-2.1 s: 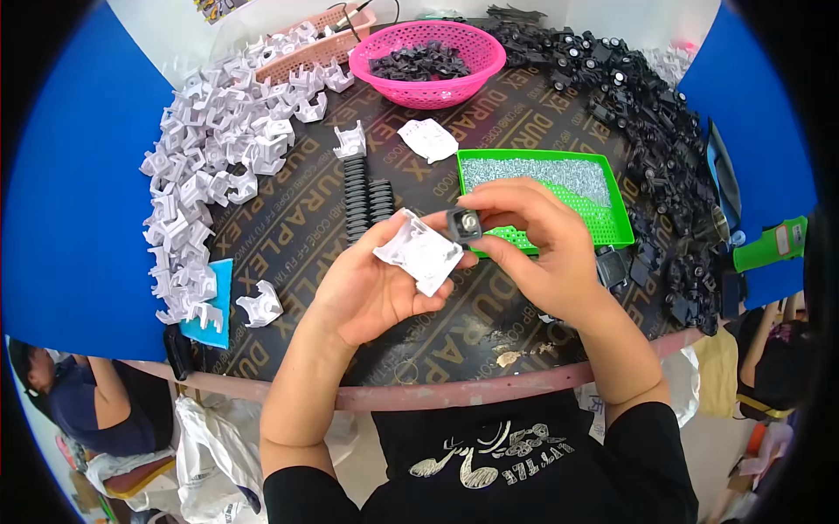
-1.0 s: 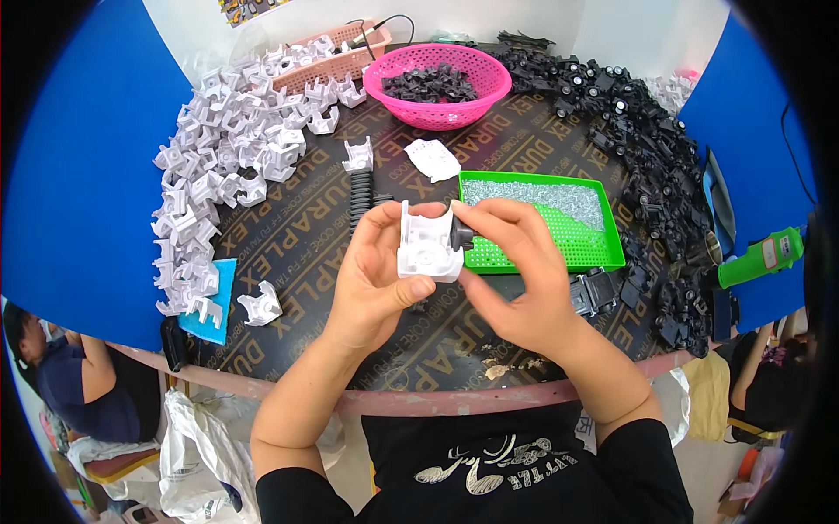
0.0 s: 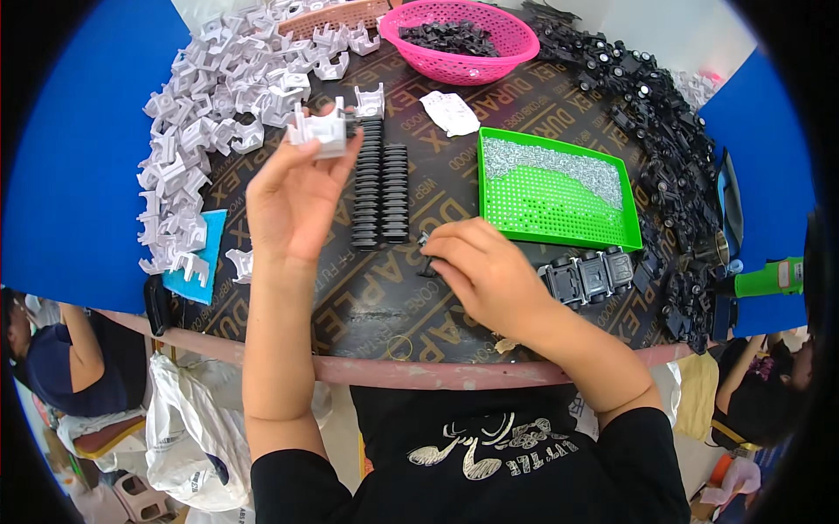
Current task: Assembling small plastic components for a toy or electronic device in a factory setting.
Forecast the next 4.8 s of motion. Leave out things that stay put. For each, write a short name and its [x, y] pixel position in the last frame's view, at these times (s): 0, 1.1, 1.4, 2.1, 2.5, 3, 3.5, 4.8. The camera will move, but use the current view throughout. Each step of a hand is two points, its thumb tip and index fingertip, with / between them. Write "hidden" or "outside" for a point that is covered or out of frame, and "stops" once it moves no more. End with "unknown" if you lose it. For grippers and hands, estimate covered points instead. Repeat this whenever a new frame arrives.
white plastic shell: [319, 131] [456, 216] [455, 218] [476, 245] [476, 231] [480, 240] [449, 207] [449, 232]
black square insert with metal stud: [350, 123] hidden hidden hidden [497, 236] [497, 239] hidden hidden
black square insert with copper center: [429, 266] [485, 204] [481, 218] [481, 243] [459, 226] [465, 237] [438, 218] [450, 235]
black wheeled chassis: hidden hidden hidden hidden hidden [631, 172] [505, 193] [497, 190]
left hand: [311, 146]/[310, 108] [480, 261]/[456, 177] [480, 267]/[452, 181] [491, 285]/[490, 208] [489, 275]/[453, 190] [488, 284]/[466, 209] [478, 258]/[438, 181] [483, 270]/[448, 194]
right hand: [442, 269]/[436, 251] [501, 209]/[490, 180] [492, 221]/[487, 194] [490, 251]/[494, 223] [642, 214]/[651, 190] [621, 193]/[632, 165] [499, 263]/[489, 201] [478, 271]/[489, 218]

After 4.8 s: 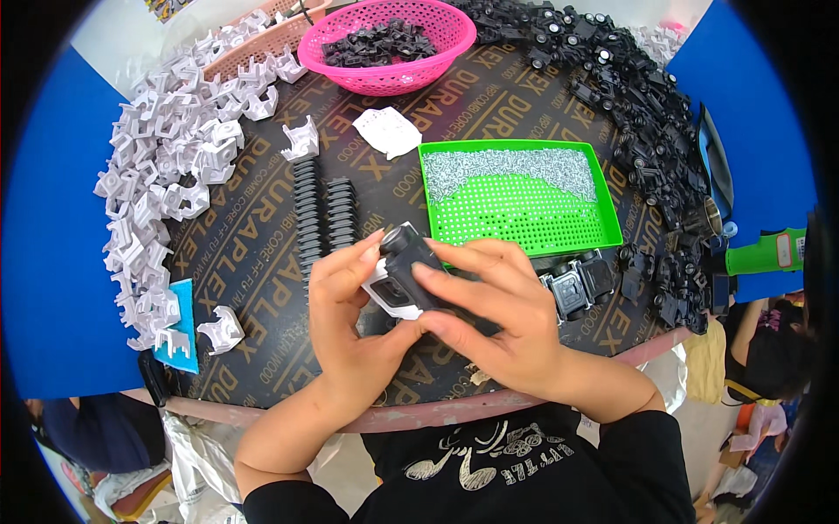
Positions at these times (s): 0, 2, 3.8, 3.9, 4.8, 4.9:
white plastic shell: [391, 290] [598, 271] hidden hidden hidden hidden
black wheeled chassis: [414, 263] [602, 269] [608, 272] stops
white plastic shell: hidden hidden [392, 234] [396, 238] [396, 259] [404, 259]
black square insert with metal stud: hidden [403, 321] [491, 204] [492, 205] [421, 245] [431, 248]
black and white wheeled assembly: [566, 291] [546, 290] hidden hidden hidden hidden
black and white wheeled assembly: [595, 276] [575, 281] hidden hidden [583, 279] [583, 279]
left hand: [440, 313]/[378, 253] [478, 367]/[479, 291] [394, 277]/[350, 195] [401, 287]/[358, 200] [343, 225]/[409, 211] [355, 219]/[421, 218]
right hand: [430, 324]/[429, 271] [597, 293]/[610, 275] [495, 235]/[498, 165] [498, 235]/[501, 166] [447, 293]/[427, 226] [446, 293]/[432, 228]

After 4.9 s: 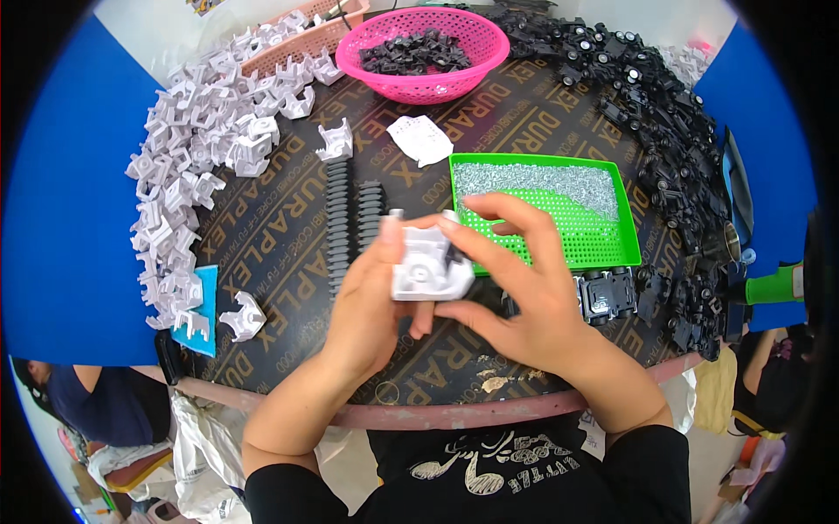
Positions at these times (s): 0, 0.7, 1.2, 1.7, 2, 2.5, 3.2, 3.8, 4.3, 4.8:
white plastic shell: [427, 262] [295, 193] [316, 194] [387, 237] [413, 256] [421, 263] [432, 258] [452, 270] [457, 272] [454, 279]
black square insert with metal stud: [454, 254] [323, 183] [335, 194] [405, 237] [427, 242] [438, 247] [453, 253] [472, 267] [474, 271] hidden
black square insert with copper center: hidden hidden [394, 271] [437, 244] [457, 245] [453, 260] [410, 261] [434, 271] [440, 273] [438, 277]
black wheeled chassis: hidden hidden hidden hidden hidden hidden hidden [653, 167] [643, 175] [446, 260]
left hand: [385, 221]/[446, 225] [315, 203]/[301, 161] [350, 220]/[322, 167] [413, 281]/[393, 190] [446, 292]/[417, 205] [448, 297]/[420, 213] [456, 302]/[425, 216] [474, 312]/[452, 234] [479, 314]/[461, 237] [472, 304]/[452, 226]
right hand: [464, 297]/[456, 234] [391, 293]/[382, 274] [394, 275]/[395, 262] [457, 247]/[456, 238] [482, 252]/[479, 244] [474, 271]/[481, 261] [640, 177]/[653, 162] [641, 169]/[652, 160] [637, 181]/[647, 171] [468, 307]/[455, 263]

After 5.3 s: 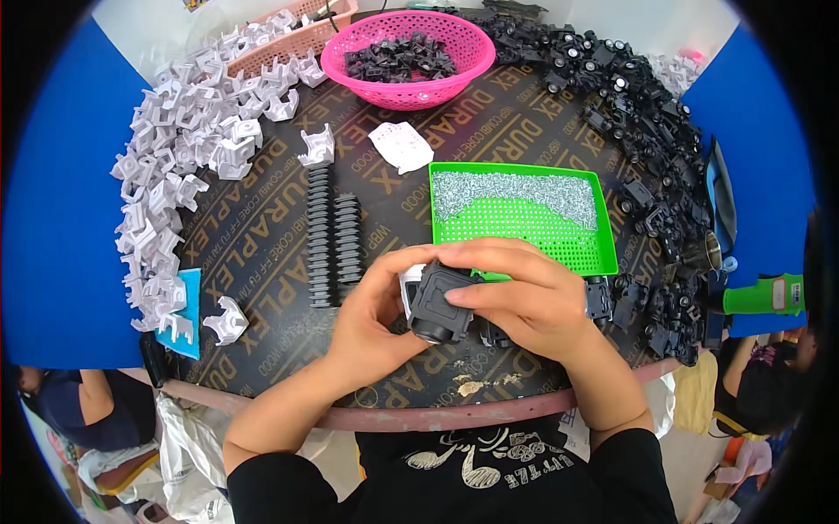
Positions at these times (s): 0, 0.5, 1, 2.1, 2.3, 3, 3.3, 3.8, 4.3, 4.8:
black wheeled chassis: [598, 300] [598, 300] [598, 300] [598, 300] [598, 300] [598, 300] [598, 300] [598, 300] [557, 310] [573, 308]
white plastic shell: [412, 288] [414, 295] [421, 288] [428, 279] [420, 280] [399, 292] [386, 298] [629, 236] [585, 306] hidden
black square insert with copper center: [412, 291] [410, 295] [423, 285] [427, 276] [420, 278] hidden hidden hidden hidden hidden
black wheeled chassis: [443, 301] [442, 267] [448, 252] [450, 244] [441, 250] [422, 285] [413, 305] [652, 238] [587, 305] [605, 300]
black and white wheeled assembly: [497, 321] [497, 321] [497, 321] [497, 321] [497, 321] [497, 321] [497, 321] [497, 321] [447, 331] [470, 322]
black and white wheeled assembly: [539, 312] [539, 312] [539, 312] [539, 312] [539, 312] [539, 312] [539, 312] [539, 312] [482, 321] [515, 315]
black and white wheeled assembly: [574, 306] [574, 306] [574, 306] [574, 306] [574, 306] [574, 306] [574, 306] [574, 306] [523, 316] [547, 311]
left hand: [441, 332]/[435, 252] [447, 325]/[419, 246] [442, 299]/[425, 240] [437, 284]/[429, 222] [433, 285]/[423, 224] [438, 307]/[420, 278] [429, 327]/[408, 308] [443, 345]/[440, 302] [424, 358]/[426, 297] [436, 354]/[439, 288]
right hand: [472, 307]/[452, 293] [463, 288]/[477, 269] [447, 282]/[460, 252] [465, 287]/[460, 236] [457, 293]/[448, 239] [442, 329]/[446, 267] [434, 339]/[435, 296] [640, 259]/[655, 257] [584, 317]/[597, 312] [590, 311]/[613, 285]

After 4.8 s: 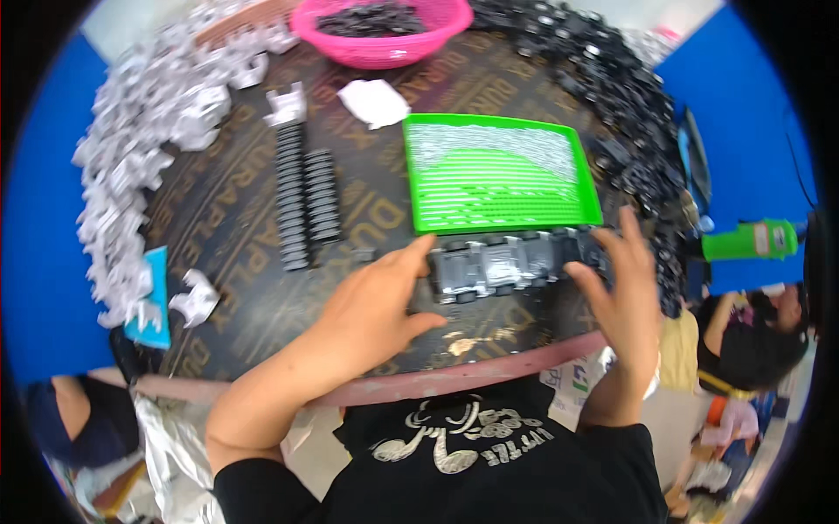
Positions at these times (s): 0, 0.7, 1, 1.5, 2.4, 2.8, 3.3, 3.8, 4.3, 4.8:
white plastic shell: [286, 105] [286, 105] [288, 109] [326, 173] [360, 222] [374, 228] [369, 226] [354, 223] [290, 159] [355, 203]
black square insert with copper center: hidden hidden hidden [430, 154] [384, 211] [408, 202] [390, 212] [370, 231] [276, 161] [339, 205]
black square insert with metal stud: hidden hidden hidden [396, 276] [396, 276] [396, 276] [397, 271] [397, 266] [398, 263] [394, 191]
long stack of black inserts: [291, 196] [291, 196] [303, 191] [306, 182] [319, 143] stops
short stack of black inserts: [323, 195] [332, 194] [354, 200] [344, 235] [344, 235] [344, 235] [344, 235] [344, 235] [344, 235] hidden
left hand: [424, 312]/[422, 241] [236, 137]/[234, 91] [290, 140]/[290, 90] [352, 214]/[313, 120] [382, 255]/[347, 176] [383, 256]/[367, 183] [394, 258]/[357, 185] [393, 247]/[344, 187] [309, 189]/[283, 126] [377, 251]/[345, 162]
right hand: [578, 259]/[599, 233] [353, 254]/[344, 246] [363, 273]/[355, 257] [428, 157]/[423, 127] [407, 180]/[391, 177] [406, 196]/[410, 175] [392, 212]/[412, 194] [371, 228]/[383, 218] [414, 263]/[401, 243] [420, 206]/[407, 171]

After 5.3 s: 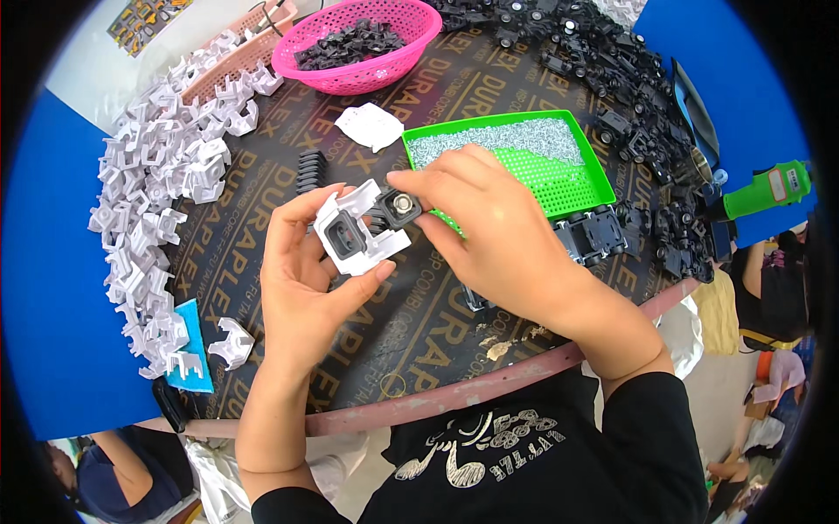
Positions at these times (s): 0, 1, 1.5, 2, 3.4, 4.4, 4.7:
white plastic shell: [359, 229] [365, 233] [369, 234] [377, 252] [379, 257] stops
black square insert with copper center: [342, 234] [351, 243] [355, 245] [355, 258] [380, 255] [378, 254] [385, 257]
black square insert with metal stud: [399, 206] [398, 212] [396, 218] [405, 244] hidden hidden hidden
left hand: [391, 272]/[338, 192] [397, 278]/[341, 197] [402, 280]/[340, 197] [399, 303]/[356, 206] [420, 268]/[362, 210] [421, 274]/[363, 199] [425, 276]/[372, 200]
right hand: [430, 220]/[402, 182] [433, 232]/[404, 183] [429, 232]/[396, 183] [470, 212]/[413, 143] [421, 265]/[422, 212] [432, 262]/[421, 219] [433, 259]/[423, 214]

